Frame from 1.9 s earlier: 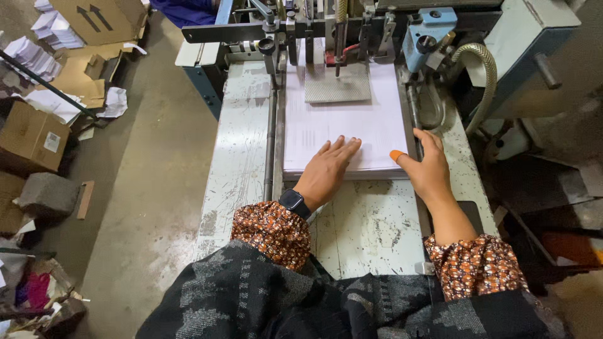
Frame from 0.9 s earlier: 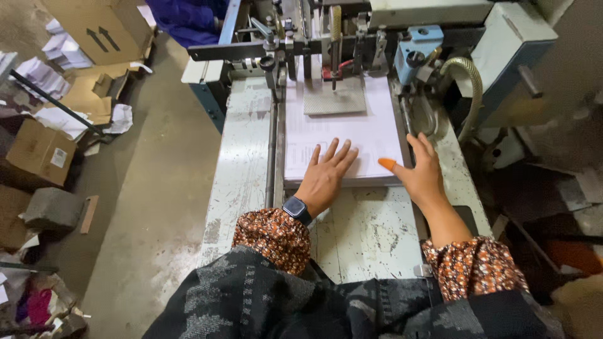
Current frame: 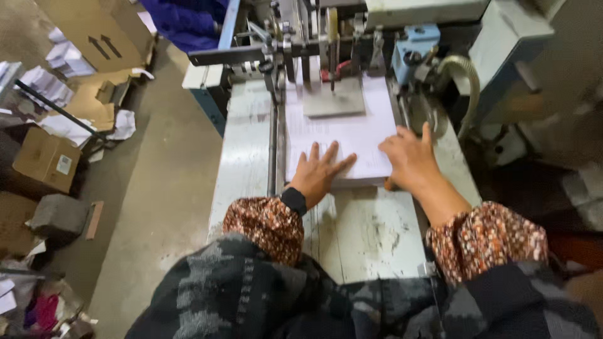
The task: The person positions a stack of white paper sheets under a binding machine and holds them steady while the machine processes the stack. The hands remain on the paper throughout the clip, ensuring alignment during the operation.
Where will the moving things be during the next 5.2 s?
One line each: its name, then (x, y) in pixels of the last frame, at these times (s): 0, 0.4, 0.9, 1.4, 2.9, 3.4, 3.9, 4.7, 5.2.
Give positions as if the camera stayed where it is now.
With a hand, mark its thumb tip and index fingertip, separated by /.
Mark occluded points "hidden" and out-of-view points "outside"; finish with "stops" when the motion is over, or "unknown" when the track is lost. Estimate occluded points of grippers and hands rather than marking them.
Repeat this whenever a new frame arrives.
left hand: (325, 181)/(353, 155) (350, 177)/(358, 152) (344, 163)/(355, 145) (355, 170)/(357, 150) (353, 171)/(357, 145) (345, 170)/(356, 144) (340, 167)/(357, 143) (343, 167)/(355, 141) (347, 170)/(355, 141)
right hand: (382, 175)/(379, 150) (381, 169)/(415, 125) (377, 163)/(407, 129) (380, 160)/(406, 129) (378, 161)/(406, 131) (385, 163)/(406, 130) (381, 161)/(406, 131) stops

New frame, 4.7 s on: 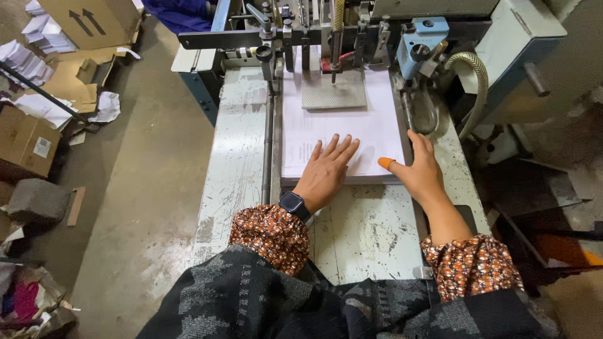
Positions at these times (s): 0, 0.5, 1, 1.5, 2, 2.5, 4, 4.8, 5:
left hand: (343, 167)/(357, 140) (347, 170)/(357, 139) (346, 169)/(357, 140) (343, 166)/(354, 139) (343, 171)/(355, 141) (352, 176)/(356, 140) (348, 171)/(356, 143) (335, 168)/(353, 143) (347, 172)/(355, 143)
right hand: (383, 161)/(410, 130) (380, 164)/(410, 133) (386, 164)/(411, 133) (387, 165)/(411, 131) (383, 164)/(411, 131) (377, 159)/(410, 131) (371, 152)/(411, 132) (391, 165)/(412, 132) (385, 163)/(411, 129)

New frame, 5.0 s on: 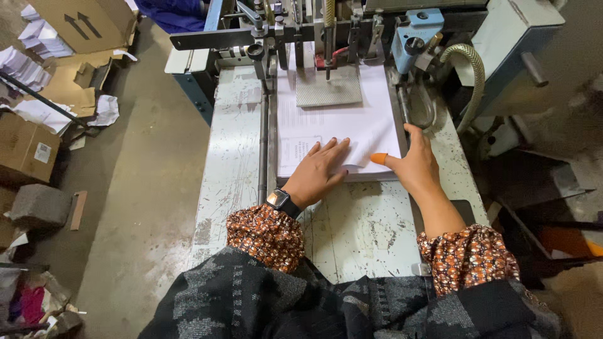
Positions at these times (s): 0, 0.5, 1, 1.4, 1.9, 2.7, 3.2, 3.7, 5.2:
right hand: (381, 159)/(407, 125) (374, 156)/(407, 126) (370, 149)/(406, 124) (368, 145)/(406, 124) (370, 145)/(406, 126) (367, 154)/(406, 127) (369, 149)/(406, 124) (364, 154)/(406, 122) (374, 158)/(408, 123)

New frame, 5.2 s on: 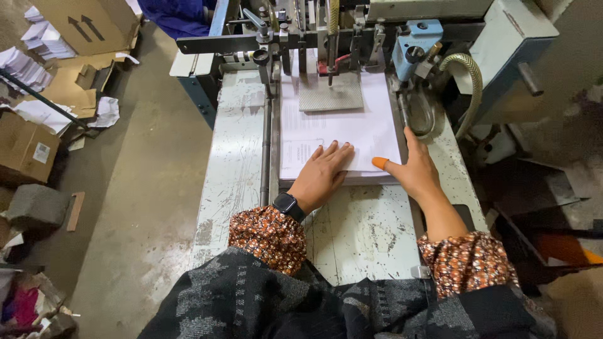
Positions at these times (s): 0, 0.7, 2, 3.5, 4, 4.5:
left hand: (343, 172)/(354, 147) (348, 170)/(353, 148) (343, 171)/(357, 149) (355, 180)/(357, 151) (341, 171)/(352, 146) (351, 176)/(354, 149)

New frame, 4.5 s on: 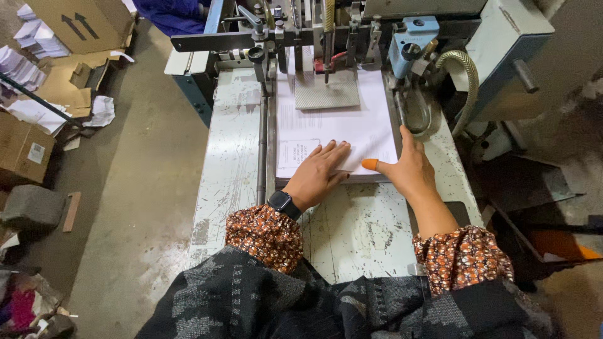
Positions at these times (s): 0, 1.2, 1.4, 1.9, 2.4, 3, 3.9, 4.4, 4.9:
left hand: (347, 174)/(350, 147) (334, 167)/(345, 140) (335, 169)/(346, 143) (335, 171)/(347, 144) (346, 176)/(348, 145) (334, 168)/(347, 143) (335, 169)/(347, 144) (343, 176)/(348, 146) (334, 171)/(345, 145)
right hand: (366, 163)/(402, 127) (368, 164)/(404, 128) (372, 168)/(403, 127) (368, 163)/(404, 127) (367, 161)/(403, 127) (372, 165)/(404, 128) (377, 170)/(402, 123) (365, 163)/(403, 127) (373, 167)/(404, 128)

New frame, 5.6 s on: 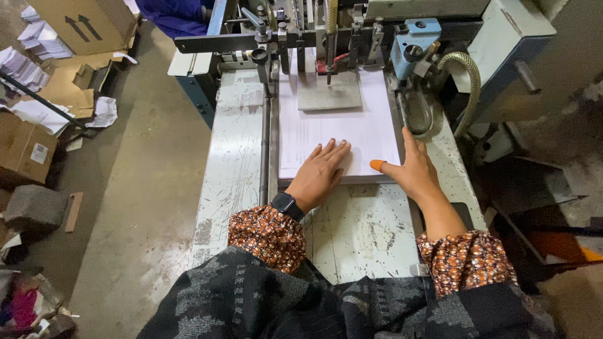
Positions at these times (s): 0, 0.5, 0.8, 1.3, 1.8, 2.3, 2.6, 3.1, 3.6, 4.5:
left hand: (339, 171)/(350, 146) (350, 177)/(352, 147) (338, 171)/(351, 146) (346, 174)/(352, 146) (338, 171)/(350, 147) (337, 171)/(351, 146) (336, 172)/(350, 146) (342, 170)/(352, 147) (338, 171)/(352, 146) (338, 173)/(353, 147)

